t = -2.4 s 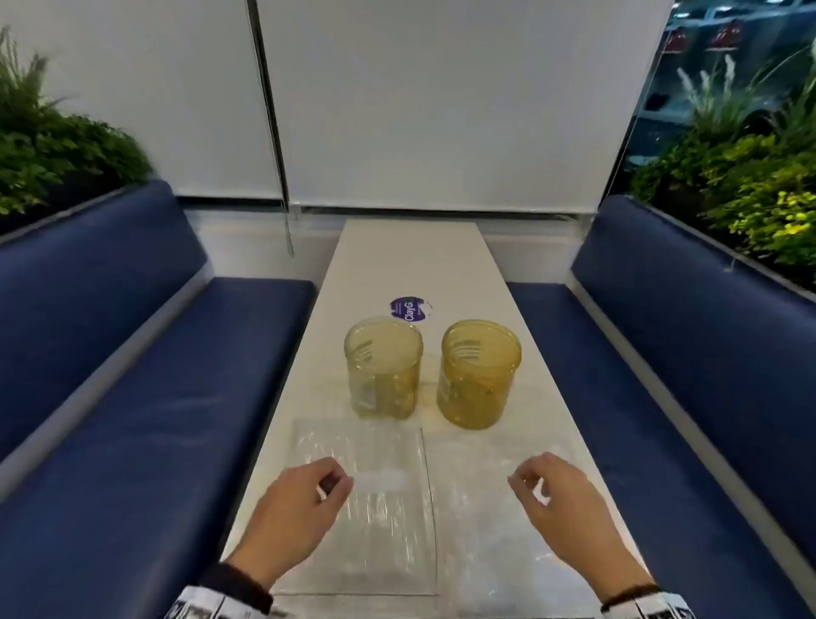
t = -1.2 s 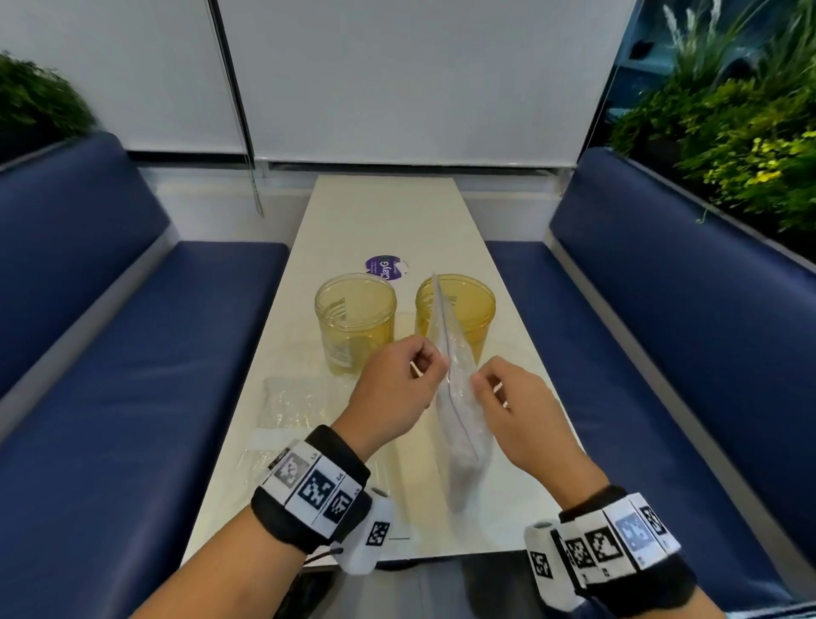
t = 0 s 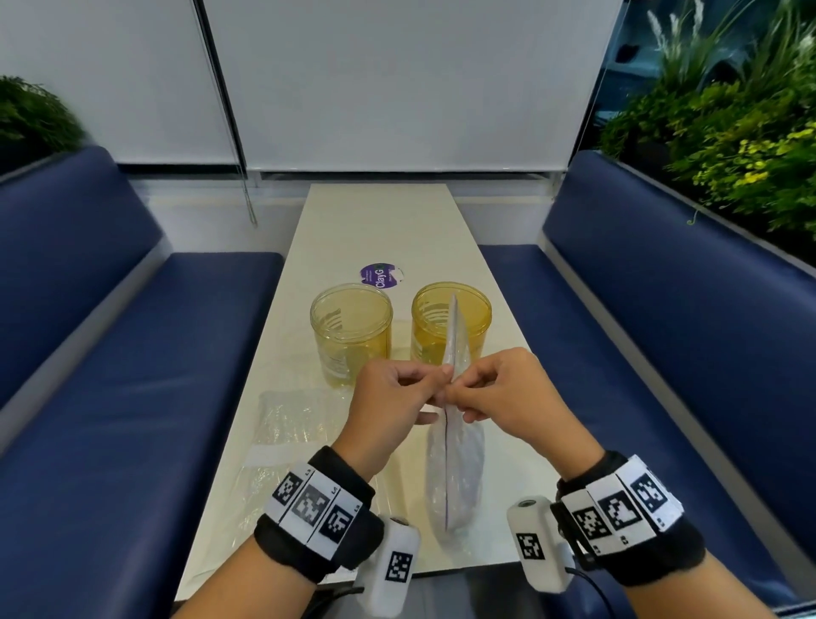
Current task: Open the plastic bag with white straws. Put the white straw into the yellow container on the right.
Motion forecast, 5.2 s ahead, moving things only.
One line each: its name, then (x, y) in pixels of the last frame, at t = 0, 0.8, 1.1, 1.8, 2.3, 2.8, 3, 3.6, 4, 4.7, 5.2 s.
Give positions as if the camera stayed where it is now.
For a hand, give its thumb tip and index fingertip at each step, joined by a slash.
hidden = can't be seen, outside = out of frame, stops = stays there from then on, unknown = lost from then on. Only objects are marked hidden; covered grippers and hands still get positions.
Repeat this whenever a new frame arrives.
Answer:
clear zip bag with purple seal: (454, 434) (452, 427) (462, 435) (453, 410) (451, 407) (454, 407) (460, 421) (442, 417) (433, 415) (433, 428) (417, 410)
bunch of wrapped white straws: hidden hidden hidden hidden hidden hidden hidden hidden (392, 339) (381, 321) (473, 170)
left hand: (447, 366)/(454, 380) (427, 369)/(433, 378) (432, 366)/(424, 370) (388, 358)/(407, 352) (378, 374)/(392, 346) (395, 374)/(405, 345) (408, 375)/(415, 343) (457, 383)/(418, 344) (439, 352)/(421, 342) (436, 370)/(403, 350) (393, 376)/(372, 355)
right hand: (439, 386)/(448, 396) (452, 369)/(451, 381) (444, 362)/(453, 381) (516, 355)/(527, 368) (541, 353)/(538, 358) (518, 338)/(523, 331) (423, 356)/(447, 349) (411, 337)/(415, 334) (365, 317)/(371, 300) (353, 300)/(377, 314) (495, 78)/(495, 105)

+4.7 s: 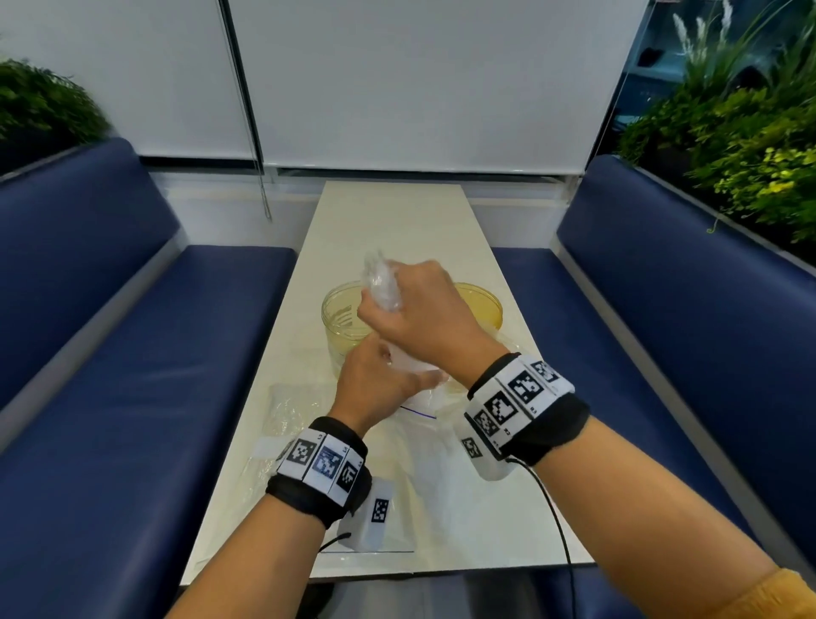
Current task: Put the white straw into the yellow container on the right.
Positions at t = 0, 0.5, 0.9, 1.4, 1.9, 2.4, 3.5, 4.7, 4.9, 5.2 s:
clear zip bag with purple seal: (440, 428) (424, 410) (422, 406) (425, 404) (431, 413) (429, 419) (428, 427) (426, 401) (431, 399) (430, 413)
bunch of wrapped white straws: (393, 319) (490, 171) (483, 263) (449, 301) (448, 305) (447, 309) hidden hidden hidden hidden
bunch of wrapped white straws: hidden hidden hidden hidden hidden hidden (385, 263) (461, 294) hidden hidden
left hand: (445, 371)/(413, 349) (402, 375)/(382, 352) (383, 359)/(381, 349) (380, 350)/(387, 341) (364, 352)/(391, 325) (359, 367)/(387, 328) (410, 348)/(392, 361) (353, 355)/(380, 325) (358, 346)/(384, 328) (360, 343)/(383, 327)
right hand: (366, 297)/(389, 311) (517, 79)/(516, 106) (480, 211)/(487, 233) (440, 295)/(474, 282) (419, 319)/(415, 332) (399, 386)/(389, 367) (361, 241)/(379, 263) (449, 275)/(484, 233) (416, 243)/(429, 246) (430, 401)/(395, 368)

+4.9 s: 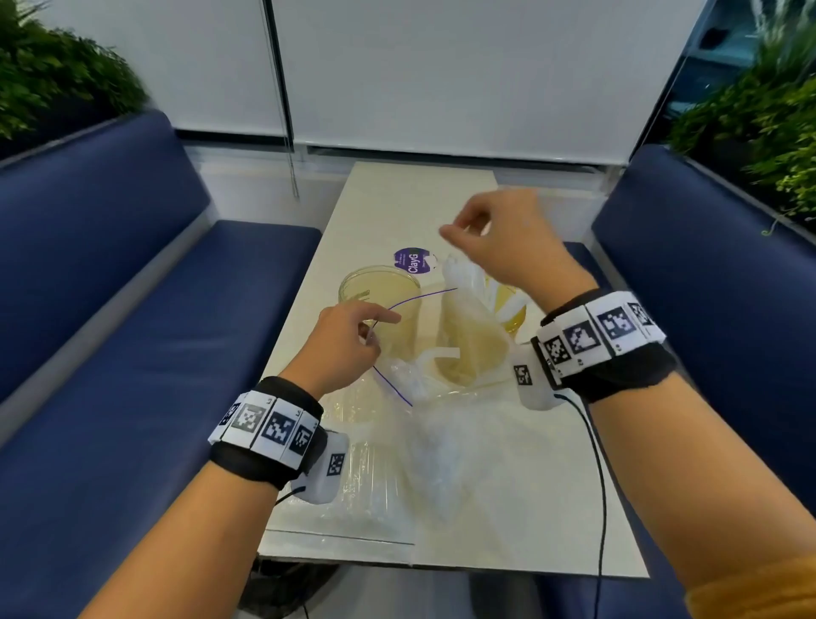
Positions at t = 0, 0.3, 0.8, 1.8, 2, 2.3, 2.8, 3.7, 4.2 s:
clear zip bag with purple seal: (442, 393) (441, 407) (430, 417) (428, 415) (428, 411) (428, 401) (432, 397) (437, 392) (429, 411)
bunch of wrapped white straws: hidden hidden hidden (387, 298) (408, 252) (530, 121) (491, 287) hidden hidden
left hand: (371, 333)/(399, 316) (373, 329)/(398, 315) (360, 342)/(382, 316) (420, 341)/(410, 348) (427, 351)/(413, 351) (406, 348)/(400, 348) (409, 331)/(407, 334) (371, 350)/(407, 307) (369, 353)/(397, 312)
right hand: (438, 229)/(452, 233) (442, 395)/(409, 358) (396, 383)/(405, 382) (369, 282)/(383, 280) (386, 196)/(398, 195) (533, 53)/(538, 56) (475, 278)/(490, 285) (451, 214)/(456, 227) (391, 402)/(396, 359)

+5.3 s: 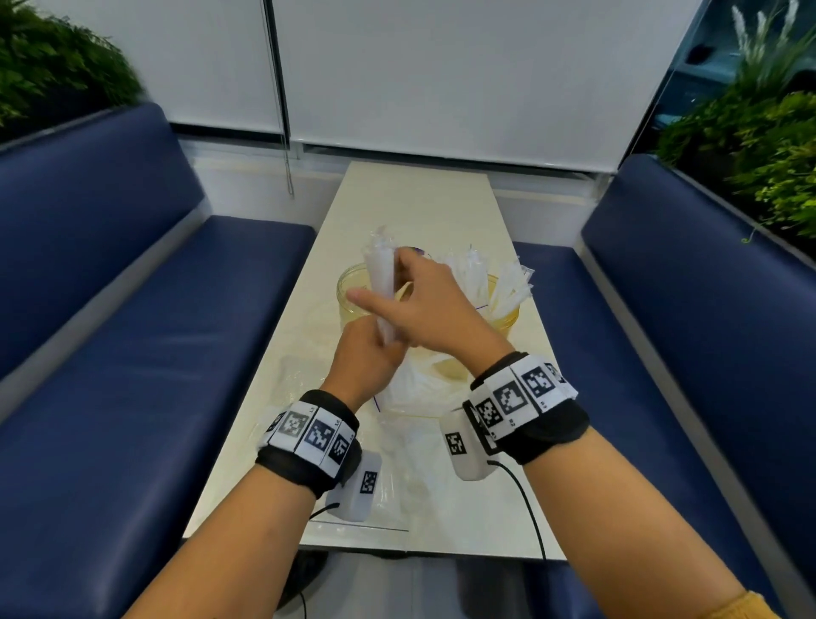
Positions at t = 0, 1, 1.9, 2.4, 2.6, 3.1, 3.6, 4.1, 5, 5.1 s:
clear zip bag with purple seal: (423, 408) (414, 398) (415, 390) (423, 389) (428, 389) (413, 401) (413, 404) (420, 412) (419, 419) (417, 418)
bunch of wrapped white straws: (384, 294) (491, 273) hidden hidden hidden hidden hidden hidden hidden hidden
bunch of wrapped white straws: hidden hidden hidden hidden hidden hidden (388, 347) (378, 298) (373, 304) (373, 305)
left hand: (406, 328)/(411, 324) (397, 336)/(389, 334) (378, 332)/(392, 320) (371, 351)/(400, 312) (379, 354)/(404, 312) (372, 301)/(394, 312) (375, 316)/(384, 314) (423, 337)/(396, 332) (387, 336)/(374, 316) (396, 314)/(394, 313)
right hand: (353, 289)/(377, 281) (472, 267)/(493, 276) (454, 234)/(456, 232) (489, 251)/(503, 244) (489, 252)/(498, 241) (390, 394)/(392, 357) (382, 355)/(381, 350) (357, 272)/(370, 285) (340, 316)/(336, 314) (335, 315)/(335, 269)

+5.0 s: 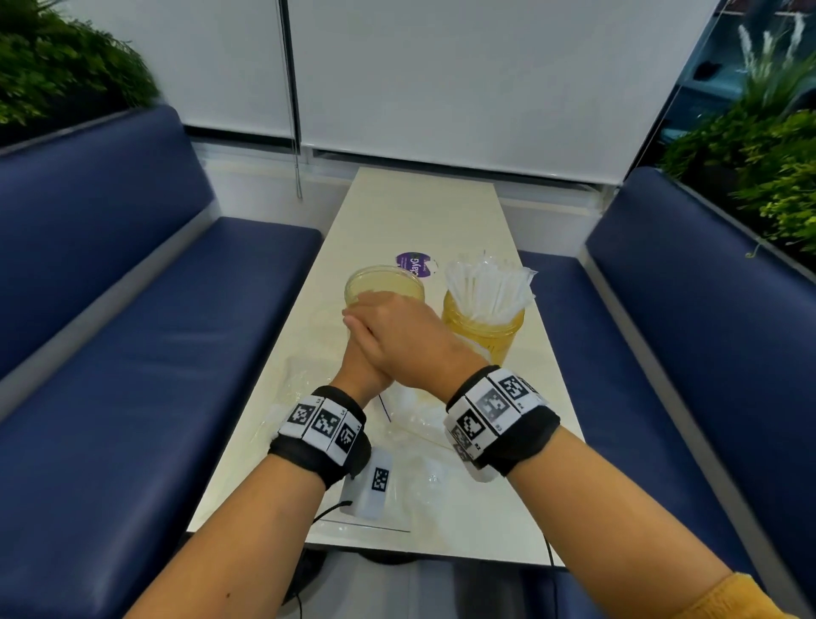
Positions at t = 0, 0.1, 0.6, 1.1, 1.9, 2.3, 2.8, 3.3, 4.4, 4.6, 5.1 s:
clear zip bag with purple seal: (423, 421) (422, 419) (423, 413) (428, 399) (428, 390) (427, 387) (430, 389) (426, 400) (435, 413) stops
bunch of wrapped white straws: (382, 306) (382, 307) (379, 310) (421, 254) (500, 272) (492, 282) hidden hidden hidden hidden hidden
bunch of wrapped white straws: hidden hidden hidden hidden hidden hidden hidden hidden (412, 303) (402, 297) (448, 197)
left hand: (394, 338)/(382, 318) (404, 317)/(402, 316) (406, 331)/(406, 323) (433, 350)/(399, 331) (418, 330)/(405, 315) (414, 321)/(410, 313) (386, 339)/(411, 316) (385, 303)/(414, 310) (443, 356)/(420, 330) (420, 328)/(422, 336) (425, 357)/(415, 347)
right hand: (350, 317)/(346, 315) (346, 316)/(347, 271) (362, 310)/(384, 318) (423, 163)/(447, 189) (503, 216)/(513, 223) (487, 262)/(500, 239) (474, 231)/(474, 239) (392, 403)/(383, 386) (396, 279)/(397, 290) (376, 289)/(389, 298) (425, 180)/(438, 201)

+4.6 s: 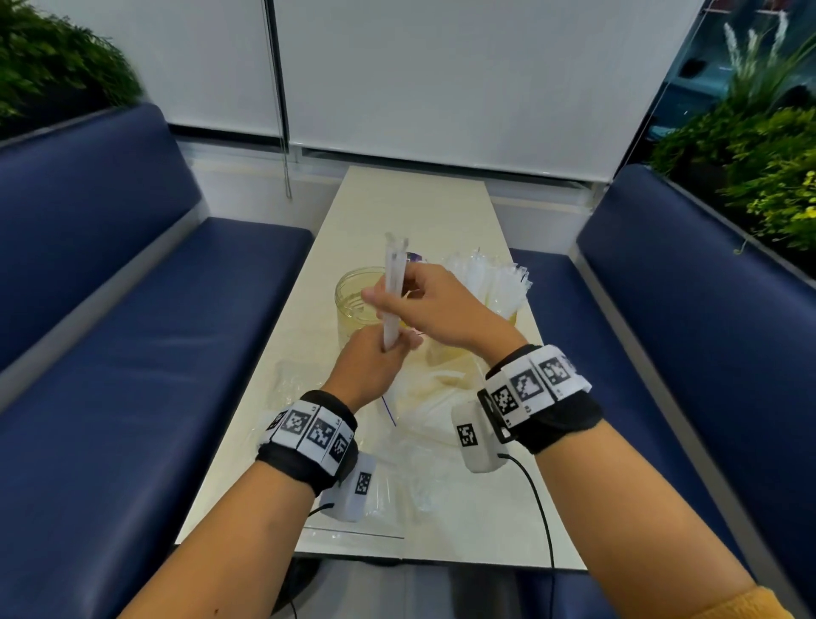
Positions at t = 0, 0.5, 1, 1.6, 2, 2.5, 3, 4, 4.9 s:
clear zip bag with purple seal: (431, 415) (429, 412) (423, 399) (428, 381) (426, 378) (423, 388) (419, 398) (424, 413) (418, 409)
bunch of wrapped white straws: (393, 300) (438, 198) (489, 264) hidden hidden hidden hidden hidden hidden
bunch of wrapped white straws: hidden hidden hidden hidden hidden hidden hidden (382, 281) (491, 272)
left hand: (412, 331)/(414, 339) (417, 360)/(406, 351) (404, 340)/(399, 335) (392, 330)/(400, 321) (384, 362)/(406, 317) (384, 363)/(415, 311) (374, 372)/(407, 322) (416, 334)/(408, 347) (410, 345)/(401, 342)
right hand: (366, 293)/(379, 302) (414, 182)/(428, 202) (470, 264)/(491, 272) (468, 244)/(469, 250) (477, 251)/(482, 237) (416, 348)/(429, 364) (405, 423)/(380, 410) (363, 285)/(364, 274) (471, 270)/(492, 275)

